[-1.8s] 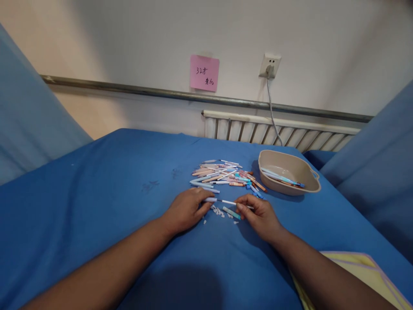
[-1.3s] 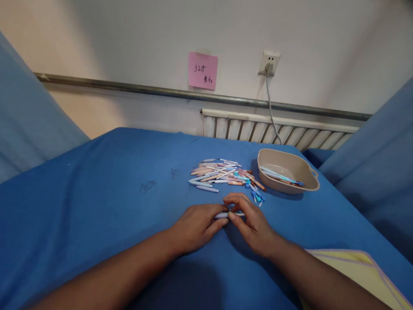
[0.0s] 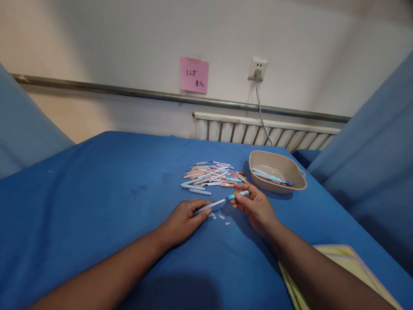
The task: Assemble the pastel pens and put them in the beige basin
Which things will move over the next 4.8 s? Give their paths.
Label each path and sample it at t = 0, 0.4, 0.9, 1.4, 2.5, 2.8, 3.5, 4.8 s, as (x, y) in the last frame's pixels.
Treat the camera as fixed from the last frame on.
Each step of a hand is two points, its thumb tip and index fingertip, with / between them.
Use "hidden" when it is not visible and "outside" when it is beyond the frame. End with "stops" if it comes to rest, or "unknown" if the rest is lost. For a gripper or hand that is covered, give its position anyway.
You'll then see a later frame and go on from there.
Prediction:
light blue pen barrel: (204, 208) (204, 210) (206, 214) (208, 219) (210, 218) (209, 215) (202, 213) (209, 225)
white pen refill: (219, 202) (219, 205) (218, 210) hidden (219, 212) (224, 206) (218, 207) hidden
teal upper pen tube: (239, 195) (237, 198) (233, 204) (228, 212) (236, 202) (247, 192) (237, 202) (228, 222)
left hand: (212, 210)/(218, 211) (212, 213)/(219, 212) (214, 216)/(221, 216) (217, 222)/(219, 229) (216, 218)/(220, 222) (216, 216)/(220, 214) (211, 215)/(218, 213) (218, 230)/(219, 222)
right hand: (236, 195)/(236, 188) (231, 199)/(232, 194) (228, 207)/(229, 201) (225, 215)/(223, 212) (231, 206)/(236, 197) (244, 190)/(245, 191) (236, 205)/(227, 202) (220, 226)/(220, 222)

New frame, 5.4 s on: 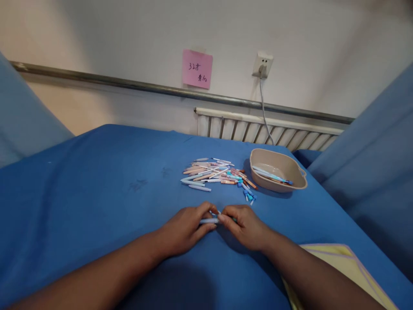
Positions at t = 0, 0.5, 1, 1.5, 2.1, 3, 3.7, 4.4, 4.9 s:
light blue pen barrel: (208, 221) (206, 219) (208, 205) (207, 206) (205, 206) (207, 210) (213, 213) (215, 214) (223, 186)
teal upper pen tube: hidden hidden (221, 200) (221, 205) (221, 203) (223, 207) (224, 209) (225, 209) (230, 178)
blue pen clicker cap: hidden hidden hidden (244, 199) (233, 202) (234, 204) (237, 204) (242, 202) (238, 167)
left hand: (215, 226)/(217, 216) (216, 224)/(217, 218) (212, 208)/(216, 208) (212, 210)/(213, 211) (210, 209)/(213, 209) (212, 213)/(219, 213) (216, 218)/(220, 215) (219, 218)/(221, 217) (227, 190)/(224, 193)
right hand: (219, 219)/(224, 229) (217, 220)/(221, 229) (251, 196)/(255, 192) (245, 203)/(247, 202) (237, 204)/(233, 203) (236, 202)/(234, 198) (234, 204)/(242, 203) (232, 201)/(236, 202) (218, 219)/(219, 216)

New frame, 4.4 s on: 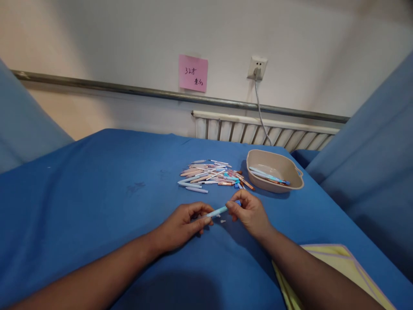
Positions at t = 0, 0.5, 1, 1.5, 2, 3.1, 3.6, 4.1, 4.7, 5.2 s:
light blue pen barrel: (210, 215) (218, 187) (273, 157) (270, 169) (270, 170) hidden hidden hidden hidden hidden
teal upper pen tube: (220, 211) (224, 179) (285, 156) (279, 172) (277, 174) hidden hidden hidden hidden hidden
blue pen clicker cap: (236, 203) (232, 169) (297, 156) (287, 174) (284, 176) hidden hidden hidden hidden hidden
pale lavender pen barrel: (197, 189) (197, 189) (197, 189) (197, 189) (197, 189) (197, 189) (197, 189) (215, 196) (215, 199) (199, 200)
left hand: (213, 220)/(217, 219) (221, 192)/(218, 194) (273, 159)/(269, 160) (266, 171)/(265, 169) (266, 175)/(264, 173) (191, 187)/(191, 187) (198, 183)/(203, 179) (207, 196)/(211, 196) (210, 201)/(214, 196) (191, 200)/(195, 198)
right hand: (226, 202)/(231, 204) (213, 220)/(215, 217) (214, 212)/(214, 211) (214, 214)/(214, 214) (216, 215)/(213, 210) (219, 215)/(221, 215) (220, 211)/(224, 213) (222, 209)/(224, 211) (224, 201)/(221, 198) (228, 201)/(219, 195)

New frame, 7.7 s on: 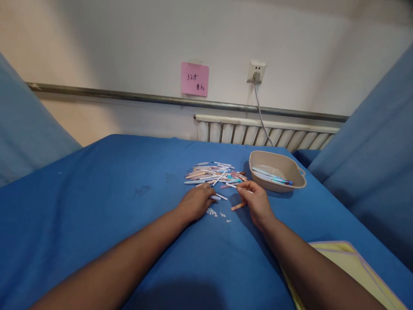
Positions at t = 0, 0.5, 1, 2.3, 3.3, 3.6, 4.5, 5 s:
white pen refill: (237, 188) (237, 188) (236, 188) (235, 191) (232, 196) stops
pale lavender pen barrel: (214, 198) (197, 187) (206, 189) (202, 187) (205, 191) (201, 187) (208, 191) (211, 194)
left hand: (216, 200)/(217, 200) (198, 177)/(206, 180) (213, 196)/(213, 195) (212, 190)/(211, 193) (215, 194)/(213, 196) (215, 191)/(214, 188) (213, 195)/(214, 193) (214, 197)/(215, 195)
right hand: (237, 187)/(239, 188) (237, 188)/(237, 189) (236, 189)/(237, 190) (235, 191)/(236, 193) (228, 196)/(231, 198) stops

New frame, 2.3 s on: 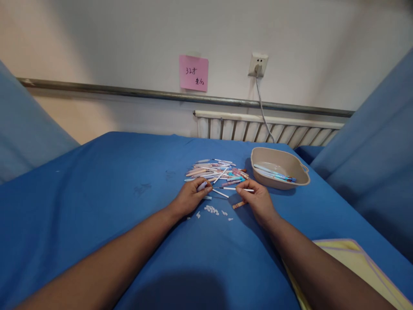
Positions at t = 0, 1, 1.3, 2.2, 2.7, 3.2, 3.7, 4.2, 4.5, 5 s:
white pen refill: (237, 189) (233, 194) (233, 193) (235, 191) (233, 193) (234, 201) (235, 210) (226, 188) (224, 192) (223, 194)
pale lavender pen barrel: (203, 185) (206, 189) (202, 185) (209, 189) (211, 192) (224, 206) (225, 214) (208, 207) stops
left hand: (213, 188)/(211, 191) (216, 192)/(214, 194) (216, 190)/(215, 186) (214, 193)/(215, 191) (215, 196)/(215, 193) (225, 212)/(229, 210) (234, 213)/(233, 222) (220, 196)/(226, 197) (221, 198)/(227, 199) (223, 200)/(227, 201)
right hand: (237, 189)/(238, 191) (229, 195)/(232, 196) (232, 193)/(233, 195) (233, 192)/(235, 194) (231, 193)/(235, 196) (229, 196)/(226, 183) (234, 190)/(223, 187) (235, 188)/(231, 180) (228, 193)/(225, 187) (225, 198)/(225, 190)

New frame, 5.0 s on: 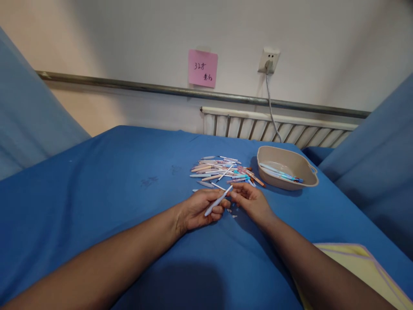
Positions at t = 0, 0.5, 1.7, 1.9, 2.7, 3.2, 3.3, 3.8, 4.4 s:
white pen refill: (228, 190) (237, 190) (246, 181) stops
pale lavender pen barrel: (214, 205) (225, 196) hidden hidden hidden hidden hidden hidden hidden
light blue pen barrel: (196, 190) (196, 190) (196, 190) (219, 194) (214, 191) (214, 191) (214, 192) (214, 192) (215, 185)
left hand: (228, 196)/(232, 197) (235, 199)/(229, 194) (218, 196)/(224, 193) (220, 196)/(219, 194) (212, 193)/(216, 192) (211, 189)/(216, 183) (211, 192)/(214, 189) (211, 193)/(209, 191) (216, 186)/(209, 184)
right hand: (230, 194)/(230, 186) (237, 187)/(237, 192) (251, 175)/(249, 182) stops

